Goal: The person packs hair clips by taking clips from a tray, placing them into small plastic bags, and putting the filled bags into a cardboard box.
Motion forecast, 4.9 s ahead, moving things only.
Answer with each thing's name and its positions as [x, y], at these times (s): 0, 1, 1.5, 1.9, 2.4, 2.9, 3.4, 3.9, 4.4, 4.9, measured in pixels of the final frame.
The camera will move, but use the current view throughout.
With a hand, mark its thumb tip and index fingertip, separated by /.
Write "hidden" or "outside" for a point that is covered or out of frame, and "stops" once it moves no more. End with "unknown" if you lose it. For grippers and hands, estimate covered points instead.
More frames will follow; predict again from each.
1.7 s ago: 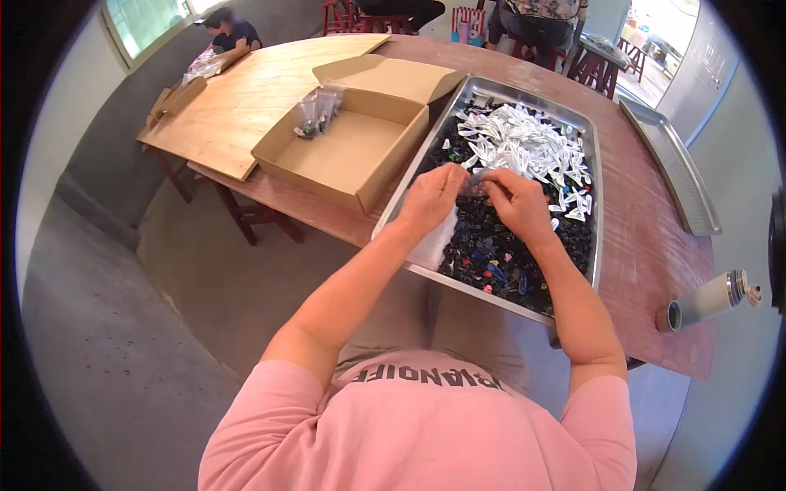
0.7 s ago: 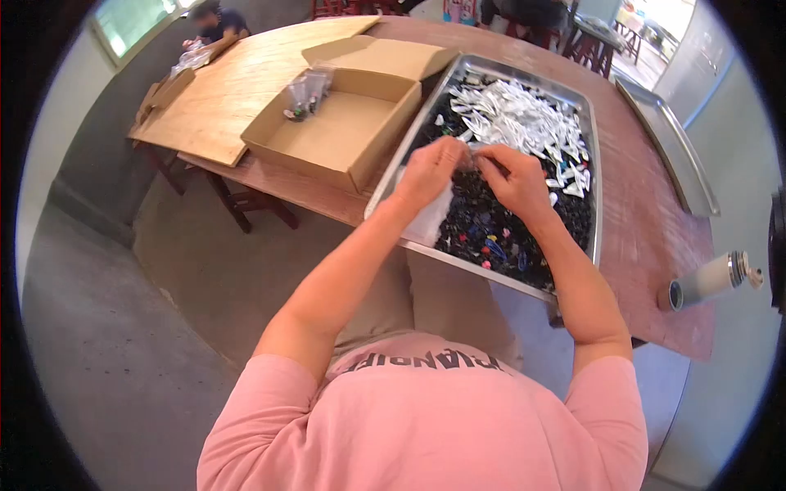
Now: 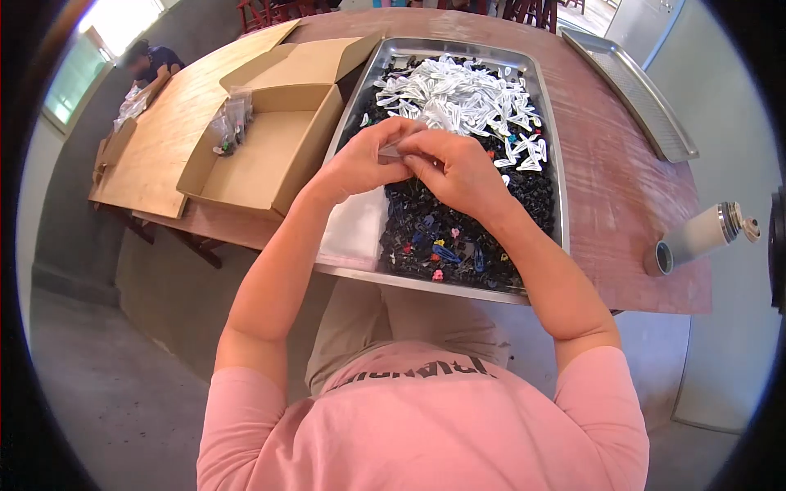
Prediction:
small clear plastic bag: [393, 150] [414, 155] [405, 142] [395, 128] [400, 132] [400, 132] [397, 131] [398, 131] [402, 138] [388, 127]
white snap hair clip: hidden hidden hidden hidden hidden [444, 135] [454, 125] [466, 105] [445, 111] hidden
left hand: [412, 172]/[425, 132] [424, 187]/[433, 159] [419, 168]/[421, 142] [410, 155]/[411, 127] [413, 159]/[410, 132] [411, 160]/[409, 131] [409, 160]/[407, 131] [410, 159]/[407, 131] [414, 164]/[414, 137] [405, 150]/[399, 128]
right hand: [412, 160]/[405, 148] [406, 194]/[409, 169] [409, 182]/[401, 151] [456, 124]/[455, 110] [436, 151]/[440, 132] [443, 130]/[443, 125] [453, 120]/[459, 121] [471, 94]/[467, 99] [451, 106]/[446, 104] [424, 168]/[423, 154]

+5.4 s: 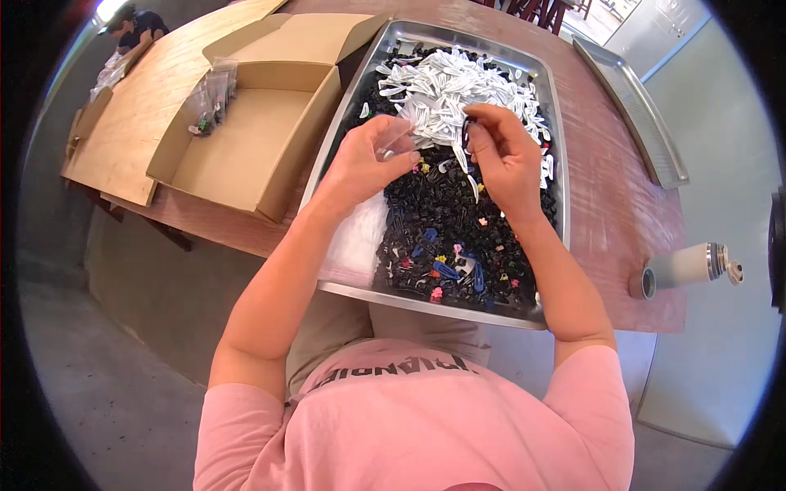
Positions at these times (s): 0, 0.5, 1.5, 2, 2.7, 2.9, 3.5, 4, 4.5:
small clear plastic bag: [400, 131] [419, 139] [390, 130] [392, 129] [414, 138] [420, 148] [396, 135] stops
blue snap hair clip: hidden hidden hidden [424, 238] [444, 137] [418, 155] hidden hidden hidden
left hand: [416, 159]/[413, 131] [427, 172]/[427, 146] [416, 150]/[410, 127] [417, 151]/[410, 130] [422, 165]/[418, 138] [428, 178]/[428, 149] [415, 149]/[414, 127] [416, 153]/[415, 130] [417, 155]/[414, 131]
right hand: [468, 132]/[468, 114] [460, 135]/[458, 123] [437, 210]/[429, 193] [434, 234]/[426, 226] [469, 136]/[470, 130] [450, 149]/[453, 142] [451, 227]/[440, 199] [455, 210]/[443, 196] [450, 223]/[443, 201]

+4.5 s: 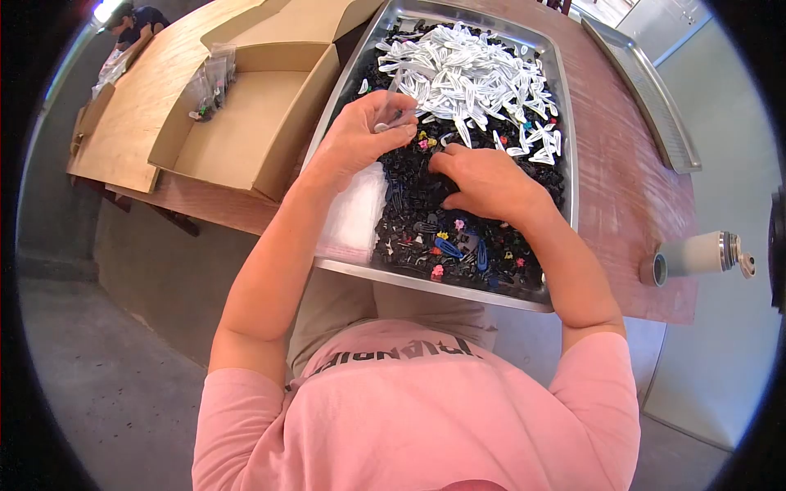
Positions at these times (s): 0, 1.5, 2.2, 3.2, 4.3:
small clear plastic bag: [397, 108] [396, 107] [395, 105] [426, 117] [376, 91]
blue snap hair clip: hidden hidden hidden [411, 132] [387, 126]
left hand: [414, 127]/[412, 104] [413, 129]/[411, 105] [413, 128]/[410, 104] [432, 151]/[437, 127] [385, 92]/[415, 93]
right hand: [451, 198]/[444, 175] [451, 177]/[444, 162] [445, 160]/[451, 144] [461, 114]/[455, 95] [458, 178]/[456, 166]

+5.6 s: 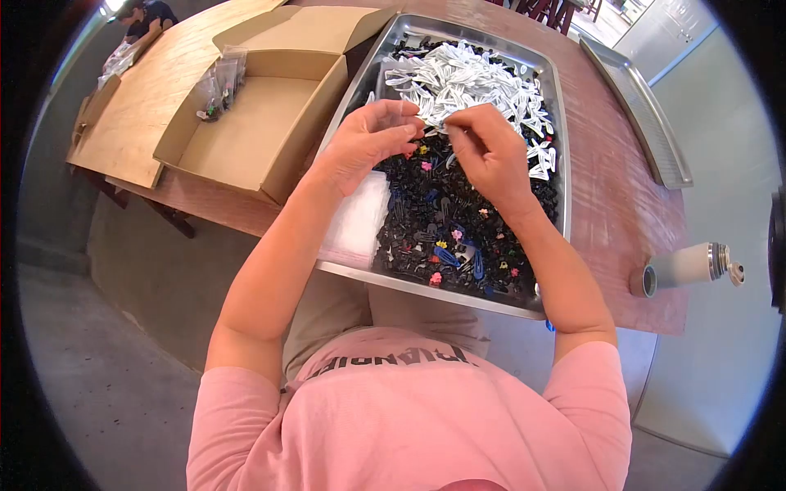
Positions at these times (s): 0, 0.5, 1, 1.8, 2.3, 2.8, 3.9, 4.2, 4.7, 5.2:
small clear plastic bag: [395, 98] [430, 132] [385, 94] [419, 98] [392, 81] [410, 93] [435, 124] [435, 122] [439, 129] [439, 115]
blue snap hair clip: hidden hidden hidden [421, 136] hidden hidden hidden hidden [422, 153] [425, 142]
yellow flower hair clip: hidden [422, 142] [394, 113] [424, 119] [404, 101] [411, 114] [436, 146] [437, 141] [439, 148] [435, 129]
small black claw clip: hidden hidden hidden hidden hidden hidden [466, 123] [464, 120] [466, 120] [445, 127]
left hand: [411, 124]/[417, 108] [438, 167]/[440, 143] [407, 122]/[421, 97] [424, 144]/[440, 120] [405, 110]/[415, 104] [416, 121]/[421, 112] [433, 159]/[435, 143] [429, 158]/[438, 139] [423, 163]/[440, 143] [429, 154]/[439, 126]
right hand: [451, 133]/[449, 126] [457, 126]/[462, 113] [454, 133]/[453, 122] [446, 138]/[445, 132] [448, 177]/[450, 162] [449, 184]/[442, 172] [469, 123]/[474, 102] [475, 118]/[476, 100] [474, 119]/[477, 110] [490, 109]/[506, 87]

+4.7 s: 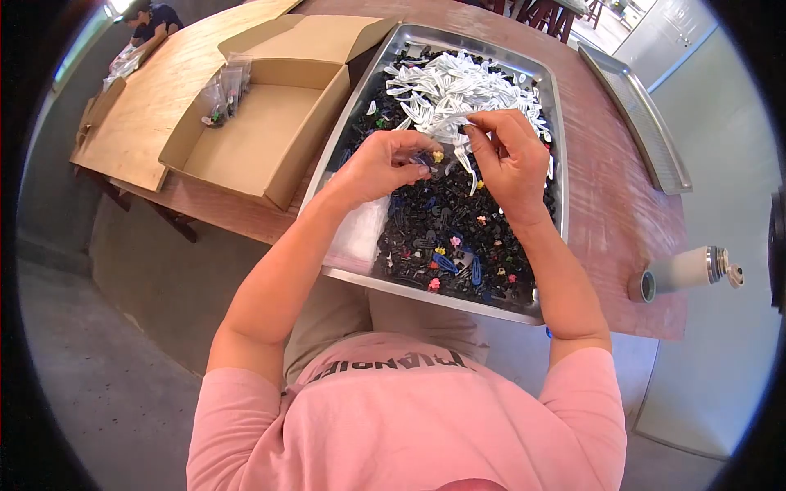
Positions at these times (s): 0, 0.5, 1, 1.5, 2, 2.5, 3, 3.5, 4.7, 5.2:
small clear plastic bag: [437, 137] [437, 125] [421, 103] [438, 130] [313, 97] [202, 116] stops
blue snap hair clip: [421, 161] [423, 150] [429, 142] [433, 158] [317, 109] [205, 139] hidden hidden hidden hidden
yellow flower hair clip: [437, 156] [434, 138] [434, 126] [438, 141] [324, 97] [211, 132] hidden hidden hidden hidden
small black claw clip: [463, 129] [444, 136] [445, 129] hidden hidden hidden hidden hidden hidden hidden
left hand: [423, 171]/[439, 152] [427, 162]/[438, 135] [418, 141]/[433, 120] [424, 139]/[429, 128] [301, 91]/[300, 86] [195, 129]/[197, 125] [193, 124]/[192, 122] [192, 128]/[181, 132] [256, 61]/[238, 48] [399, 118]/[398, 94]
right hand: [471, 128]/[473, 119] [485, 118]/[501, 96] [456, 142]/[459, 136] [451, 143]/[455, 138] [460, 137]/[461, 133] [459, 137]/[461, 137] [457, 140]/[459, 140] stops

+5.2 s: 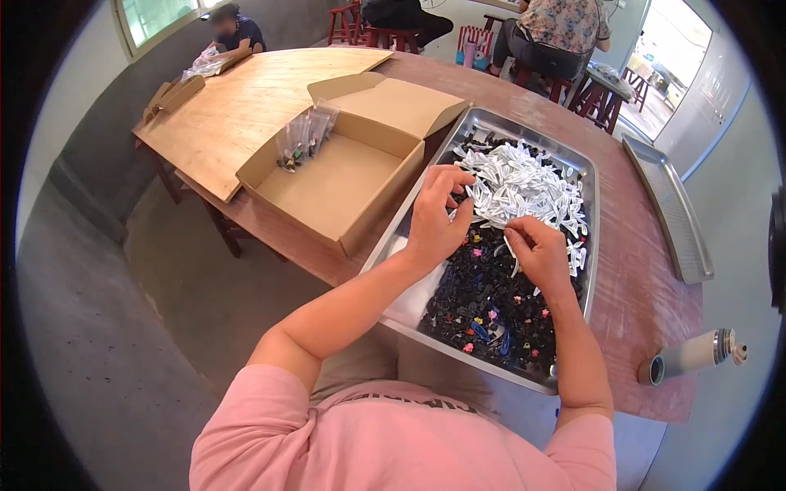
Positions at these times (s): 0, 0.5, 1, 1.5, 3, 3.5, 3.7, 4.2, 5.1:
small clear plastic bag: [413, 292] [413, 292] [413, 292] [413, 292] [421, 289] [476, 240] [499, 226] [492, 218] [487, 225]
left hand: [468, 203]/[471, 184] [459, 202]/[464, 185] [453, 192]/[456, 177] [453, 191]/[455, 179] [455, 191]/[454, 179] [449, 190]/[452, 179] [467, 214]/[480, 184] [480, 220]/[479, 212] [481, 222]/[471, 218]
right hand: [508, 232]/[511, 228] [496, 250]/[498, 244] [497, 249]/[497, 240] [455, 284]/[454, 252] [443, 278]/[440, 252] [507, 221]/[501, 220] [531, 208]/[526, 203] [523, 210]/[518, 204] [498, 237]/[502, 225]

